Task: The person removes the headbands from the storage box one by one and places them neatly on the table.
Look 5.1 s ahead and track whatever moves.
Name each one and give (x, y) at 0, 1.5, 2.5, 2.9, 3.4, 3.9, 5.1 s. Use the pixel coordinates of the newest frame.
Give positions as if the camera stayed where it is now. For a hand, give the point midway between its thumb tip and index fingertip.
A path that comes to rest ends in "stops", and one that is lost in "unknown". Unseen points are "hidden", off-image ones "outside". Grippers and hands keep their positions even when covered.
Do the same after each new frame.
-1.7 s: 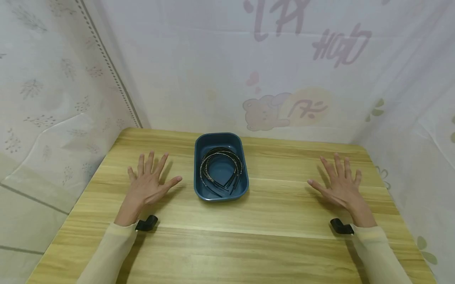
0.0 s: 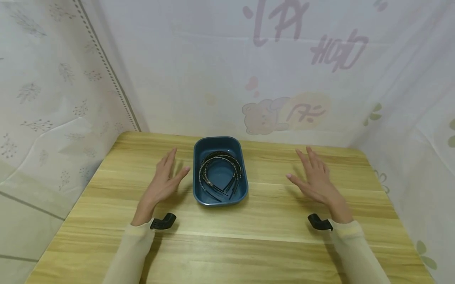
left hand: (175, 157) (188, 165) stops

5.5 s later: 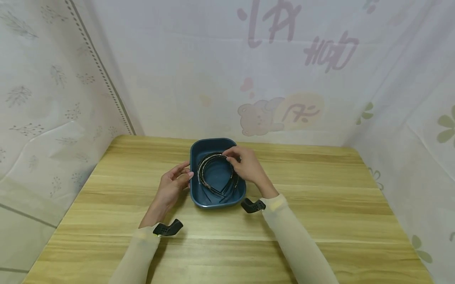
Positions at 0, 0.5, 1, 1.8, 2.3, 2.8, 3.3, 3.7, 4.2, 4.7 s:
black toothed headband: (217, 174) (223, 167) (234, 156) (254, 150) (261, 150) (261, 154) stops
right hand: (219, 157) (231, 151) (244, 145) (266, 143) (274, 147) (273, 150) stops

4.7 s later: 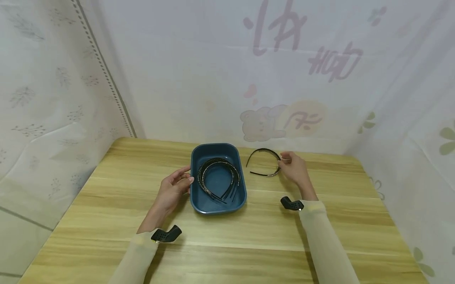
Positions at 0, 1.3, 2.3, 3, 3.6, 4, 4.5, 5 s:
right hand: (275, 158) (250, 155) (229, 158) (213, 162) stops

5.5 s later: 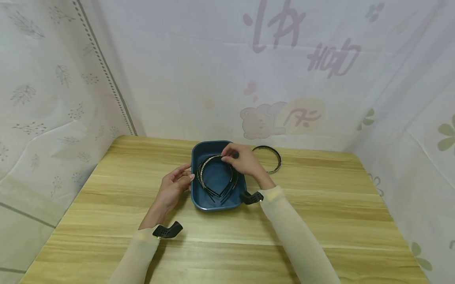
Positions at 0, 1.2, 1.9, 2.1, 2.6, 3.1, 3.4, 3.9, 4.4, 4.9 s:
black toothed headband: (219, 177) (235, 163) (255, 156) (261, 155) (275, 154) (285, 157) (291, 159) (300, 160) stops
right hand: (216, 158) (242, 149) (264, 146) (271, 147) (287, 148) (297, 153) (303, 156) (313, 159) stops

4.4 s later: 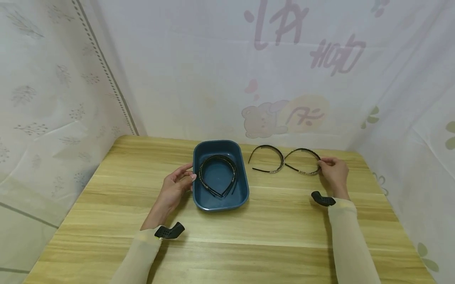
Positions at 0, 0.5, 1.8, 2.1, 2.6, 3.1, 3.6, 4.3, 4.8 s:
right hand: (316, 160) (317, 158) (281, 154) (270, 154) (250, 152) (234, 152) (221, 151) (210, 151) (205, 151)

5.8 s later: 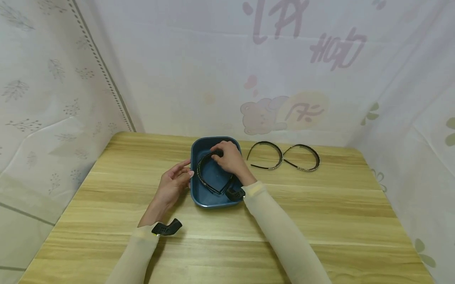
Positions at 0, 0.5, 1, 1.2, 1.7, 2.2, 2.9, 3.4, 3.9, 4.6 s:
black toothed headband: (215, 170) (216, 170) (217, 169) (218, 167) (219, 166) (222, 162) (221, 159) (230, 156) (251, 149) (272, 146)
right hand: (205, 154) (206, 151) (207, 148) (208, 146) (208, 144) (211, 141) (218, 138) (234, 138) (263, 136) (289, 136)

